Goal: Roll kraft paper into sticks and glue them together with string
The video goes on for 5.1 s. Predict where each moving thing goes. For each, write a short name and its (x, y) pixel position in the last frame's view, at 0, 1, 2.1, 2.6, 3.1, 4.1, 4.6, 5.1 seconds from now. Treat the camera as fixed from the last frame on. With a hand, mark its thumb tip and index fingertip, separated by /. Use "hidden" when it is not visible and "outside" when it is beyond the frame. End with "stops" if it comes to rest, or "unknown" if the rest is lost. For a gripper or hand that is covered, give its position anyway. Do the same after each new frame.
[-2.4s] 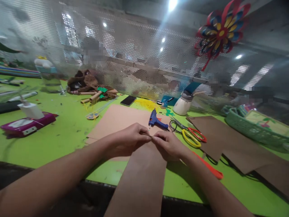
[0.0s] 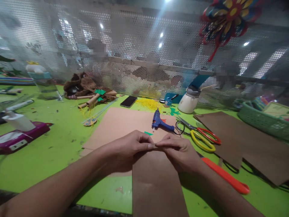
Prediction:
brown kraft paper strip: (156, 183) (155, 175) (155, 173) (155, 173) (152, 173) (151, 174) (155, 175) (153, 176)
left hand: (157, 147)/(157, 150) (159, 148)/(161, 151) (155, 141)/(162, 143) (156, 140)/(160, 141) (153, 143)/(163, 139) (155, 140)/(161, 135) (155, 142)/(156, 147) (156, 144)/(158, 148)
right hand: (163, 147)/(156, 146) (166, 146)/(162, 144) (168, 144)/(164, 146) (168, 143)/(162, 145) (166, 143)/(163, 142) (167, 142)/(162, 142) (164, 142)/(161, 140) (164, 142)/(162, 143)

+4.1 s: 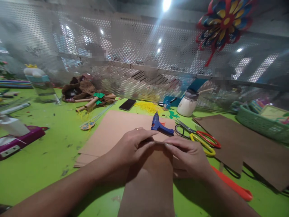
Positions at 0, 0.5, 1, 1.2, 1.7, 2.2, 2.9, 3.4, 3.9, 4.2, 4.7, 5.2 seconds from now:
brown kraft paper strip: (151, 181) (155, 182) (153, 183) (152, 184) (153, 184) (148, 188) (145, 182) (147, 183) (152, 188) (152, 188) (151, 192) (147, 191)
left hand: (155, 144)/(160, 139) (154, 147)/(156, 152) (156, 148)/(157, 153) (155, 147)/(155, 151) (155, 145)/(156, 151) (155, 146)/(155, 151) (150, 140)/(152, 143) (150, 140)/(149, 144) (158, 147)/(159, 152) (156, 147)/(155, 152) (155, 153)/(149, 162) unknown
right hand: (167, 146)/(161, 147) (164, 146)/(160, 144) (164, 147)/(161, 147) (165, 146)/(161, 148) (163, 144)/(160, 141) (164, 147)/(160, 150) (167, 146)/(162, 149) (168, 144)/(165, 148) (165, 149)/(161, 154) (165, 149)/(161, 155) (160, 152)/(158, 157) (164, 150)/(163, 155)

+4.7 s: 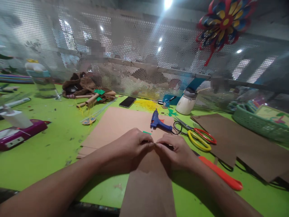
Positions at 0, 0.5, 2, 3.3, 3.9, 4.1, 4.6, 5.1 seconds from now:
brown kraft paper strip: (149, 181) (146, 181) (158, 178) (160, 181) (152, 184) (151, 178) (149, 180) (149, 183)
right hand: (159, 145)/(156, 150) (162, 144)/(161, 149) (164, 138)/(169, 143) (165, 150)/(162, 150) (162, 147)/(157, 149) (164, 145)/(158, 143) (162, 146)/(156, 144) (162, 148)/(155, 148)

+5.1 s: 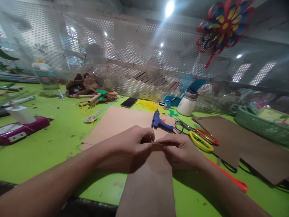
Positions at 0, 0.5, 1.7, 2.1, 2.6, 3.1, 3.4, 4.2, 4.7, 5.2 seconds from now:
brown kraft paper strip: (150, 181) (154, 181) (151, 176) (152, 172) (153, 171) (155, 172) (154, 173) (159, 174) (163, 174) (165, 180)
left hand: (154, 144)/(153, 145) (156, 143)/(153, 150) (154, 143)/(156, 144) (155, 141)/(157, 144) (154, 141)/(158, 142) (152, 142)/(160, 142) (151, 142)/(157, 143) (152, 142)/(149, 148) (153, 139)/(142, 145) (151, 138)/(144, 143)
right hand: (163, 146)/(156, 146) (162, 146)/(153, 144) (164, 144)/(160, 145) (164, 143)/(159, 141) (166, 140)/(165, 140) (166, 140)/(165, 141) (166, 141)/(164, 143) (166, 139)/(163, 142) (167, 137)/(167, 143) (169, 135)/(170, 139)

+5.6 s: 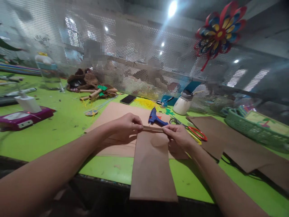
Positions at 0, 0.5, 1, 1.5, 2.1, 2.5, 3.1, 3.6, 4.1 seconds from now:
brown kraft paper strip: (153, 162) (150, 157) (145, 160) (151, 157) (151, 158) (151, 158) (149, 157) (150, 160) (149, 163)
left hand: (143, 129)/(142, 130) (155, 126)/(145, 129) (149, 124)/(141, 129) (152, 124)/(141, 131) (149, 126)/(140, 133) (147, 127)/(140, 130) (147, 125)/(143, 130) (150, 129)/(148, 132) (155, 132)/(154, 135)
right hand: (162, 129)/(161, 133) (162, 126)/(160, 131) (158, 125)/(156, 129) (163, 126)/(160, 129) (162, 128)/(161, 132) (163, 128)/(162, 132) (163, 126)/(162, 131) (159, 129)/(159, 134) (157, 132)/(154, 136)

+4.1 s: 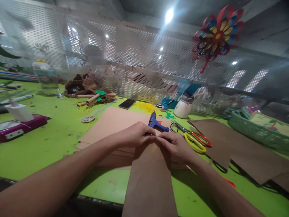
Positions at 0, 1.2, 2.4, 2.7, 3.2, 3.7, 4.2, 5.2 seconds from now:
brown kraft paper strip: (150, 176) (129, 175) (144, 178) (146, 180) (155, 179) (153, 177) (148, 172) (146, 170)
left hand: (156, 140)/(155, 143) (157, 135)/(156, 140) (143, 142)/(143, 146) (152, 142)/(146, 149) (154, 141)/(152, 147) (152, 142)/(149, 144) (152, 139)/(152, 141) (148, 137)/(150, 138)
right hand: (158, 140)/(155, 144) (166, 141)/(163, 143) (161, 145)/(154, 142) (162, 145)/(154, 144) (161, 143)/(154, 141) (161, 143)/(155, 130) (162, 140)/(159, 141) (163, 139)/(161, 140)

